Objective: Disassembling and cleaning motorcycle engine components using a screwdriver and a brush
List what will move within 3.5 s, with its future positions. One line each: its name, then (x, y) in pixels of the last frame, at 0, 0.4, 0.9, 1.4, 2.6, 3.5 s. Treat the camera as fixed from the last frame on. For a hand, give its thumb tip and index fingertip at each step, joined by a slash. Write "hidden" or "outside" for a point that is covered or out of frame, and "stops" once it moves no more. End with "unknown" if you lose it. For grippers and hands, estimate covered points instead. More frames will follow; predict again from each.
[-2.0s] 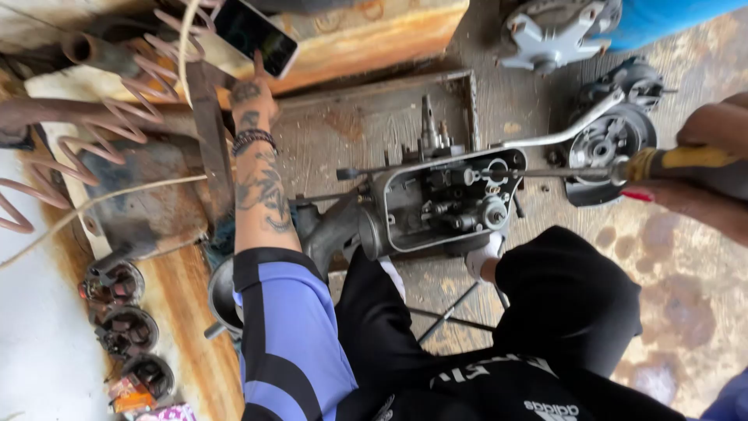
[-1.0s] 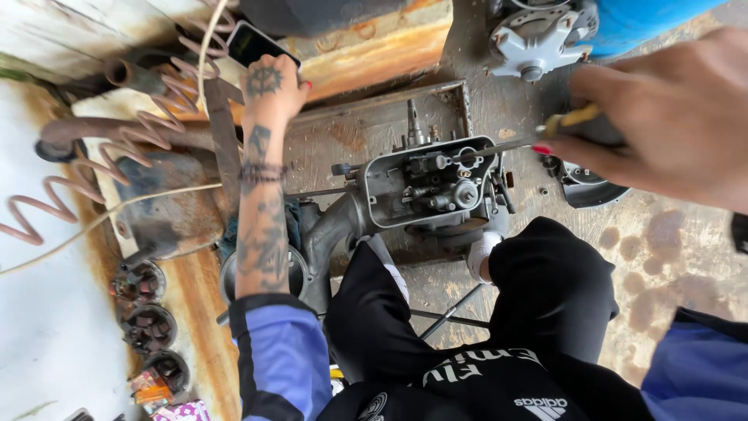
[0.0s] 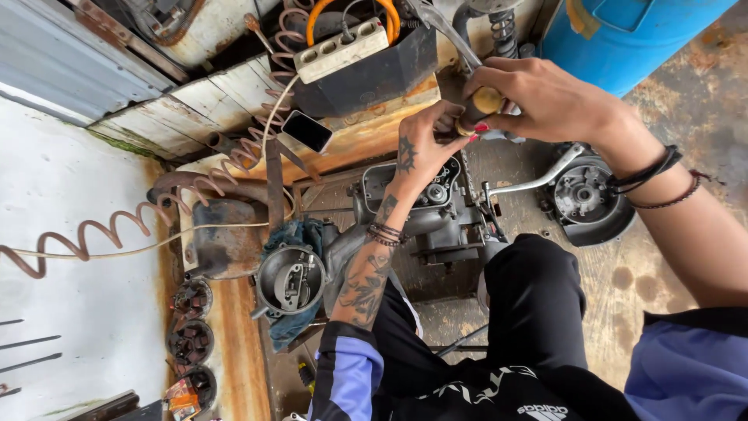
left hand: (477, 134)/(464, 116) (484, 138)/(471, 115) (483, 143)/(479, 100) (480, 142)/(478, 109) (462, 142)/(463, 132) (466, 149)/(460, 143)
right hand: (489, 124)/(472, 93) (463, 110)/(506, 103) (471, 125)/(491, 105) (490, 142)/(490, 120) (479, 135)/(472, 104) (499, 129)/(506, 98)

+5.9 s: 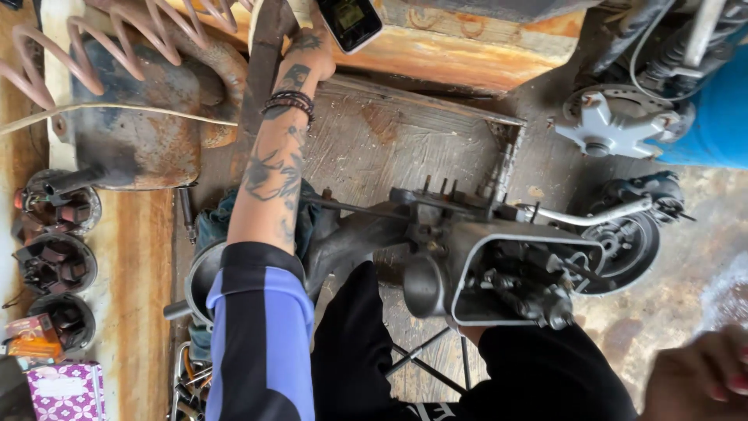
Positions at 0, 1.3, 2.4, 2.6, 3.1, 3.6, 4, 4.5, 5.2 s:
screwdriver with yellow and black handle: hidden (682, 341) (695, 336) (711, 341) (744, 367) outside outside outside outside
left hand: (318, 65)/outside (333, 54)/(319, 10) (345, 111)/(351, 34) (347, 110)/(342, 72) (597, 139)/(647, 99) outside (702, 334)/(738, 333) (675, 321)/(698, 316) (686, 329)/(712, 319)
right hand: (730, 381)/(743, 330) (691, 343)/(677, 323) (704, 342)/(683, 320) (742, 351)/(686, 321) outside outside outside outside outside

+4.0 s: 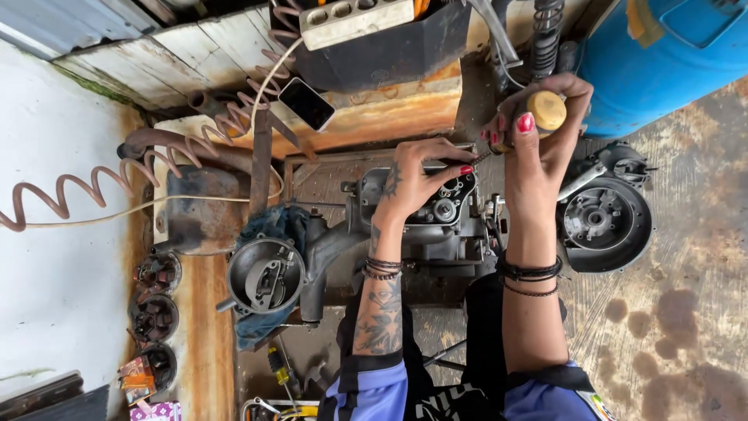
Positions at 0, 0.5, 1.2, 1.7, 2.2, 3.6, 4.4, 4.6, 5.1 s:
screwdriver with yellow and black handle: (510, 137) (493, 138) (494, 146) (484, 146) (491, 148) (500, 141) (498, 156) (496, 142) (479, 149)
left hand: (472, 169)/(477, 156) (461, 170)/(465, 160) (468, 172)/(472, 158) (472, 171)/(470, 159) (472, 170)/(472, 158) (460, 177)/(461, 163) (451, 181)/(446, 171) (450, 181)/(445, 172) (455, 184)/(452, 169)
right hand: (520, 117)/(543, 91) (497, 129)/(507, 106) (524, 136)/(524, 110) (498, 128)/(534, 108) (505, 138)/(536, 112) (474, 130)/(495, 122) (471, 140)/(518, 137) (473, 134)/(486, 127) (481, 141)/(519, 109)

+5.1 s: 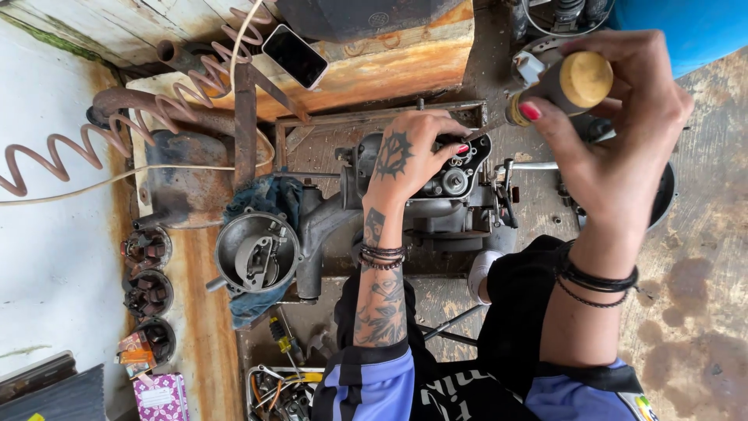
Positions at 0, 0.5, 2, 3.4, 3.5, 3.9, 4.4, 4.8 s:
screwdriver with yellow and black handle: (519, 110) (536, 114) (520, 118) (526, 126) (528, 126) (521, 121) (511, 109) (519, 111)
left hand: (473, 152)/(470, 134) (495, 138)/(490, 126) (501, 138)/(502, 117) (502, 143)/(491, 125) (499, 143)/(487, 131) (493, 140)/(490, 126) (488, 140)/(494, 125) (486, 136)/(497, 121)
right hand: (525, 98)/(580, 53) (563, 109)/(573, 48) (538, 83)/(593, 70) (544, 84)/(559, 89) (551, 112)/(552, 87) (535, 103)/(550, 76) (521, 109)/(560, 60) (529, 99)/(585, 54)

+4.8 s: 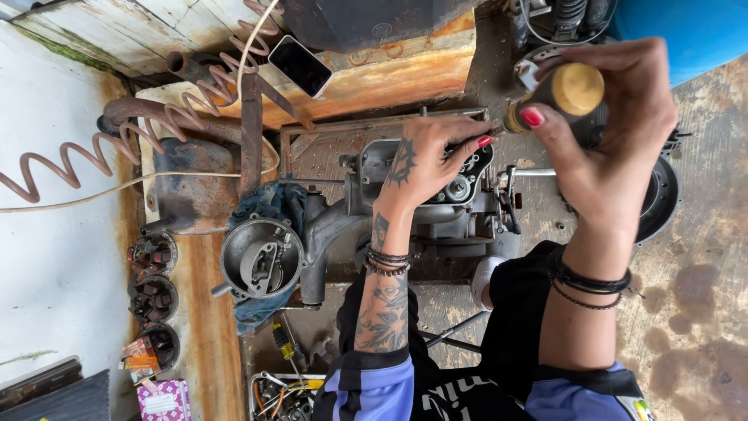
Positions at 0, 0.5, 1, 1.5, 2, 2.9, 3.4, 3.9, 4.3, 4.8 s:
screwdriver with yellow and black handle: (517, 118) (522, 127) (521, 127) (527, 131) (520, 126) (566, 142) (560, 143) (549, 141) (560, 141) (544, 140)
left hand: (486, 142)/(497, 127) (494, 151)/(485, 139) (494, 149)/(485, 138) (498, 147)/(494, 133) (494, 148)/(485, 136) (469, 161)/(455, 145) (469, 165)/(455, 150) (467, 166)/(453, 155) (467, 165)/(449, 158) (467, 165)/(455, 154)
right hand: (526, 107)/(579, 63) (562, 130)/(535, 88) (542, 120)/(551, 81) (538, 85)/(566, 89) (535, 121)/(535, 89) (560, 157)/(588, 132) (556, 160)/(578, 138) (577, 107)/(570, 131) (569, 137)/(577, 130) (562, 107)/(562, 126)

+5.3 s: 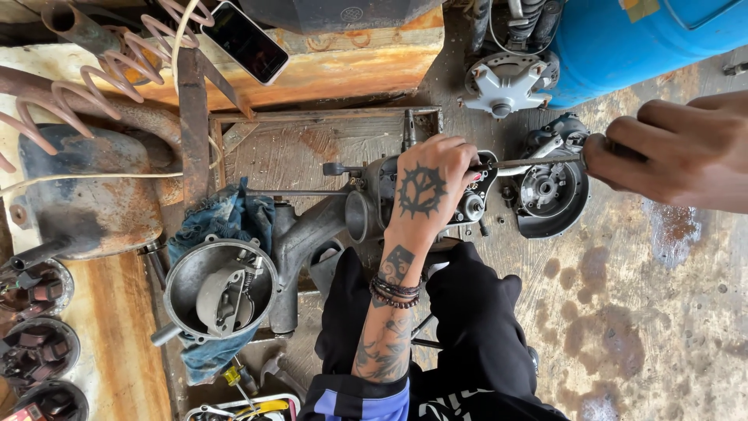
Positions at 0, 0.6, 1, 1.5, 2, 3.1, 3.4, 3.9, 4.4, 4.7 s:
screwdriver with yellow and black handle: (588, 156) (590, 154) (593, 153) (593, 147) (593, 147) (592, 149) (598, 148) (587, 149) (583, 141) (577, 142)
right hand: (596, 155)/(606, 144) (589, 165)/(601, 141) (593, 166)/(603, 140) (596, 165)/(608, 131) (597, 167)/(612, 132) (597, 170)/(610, 137) (601, 169)/(613, 137) (591, 167)/(606, 138) (584, 163)/(612, 134) (567, 164)/(601, 136)

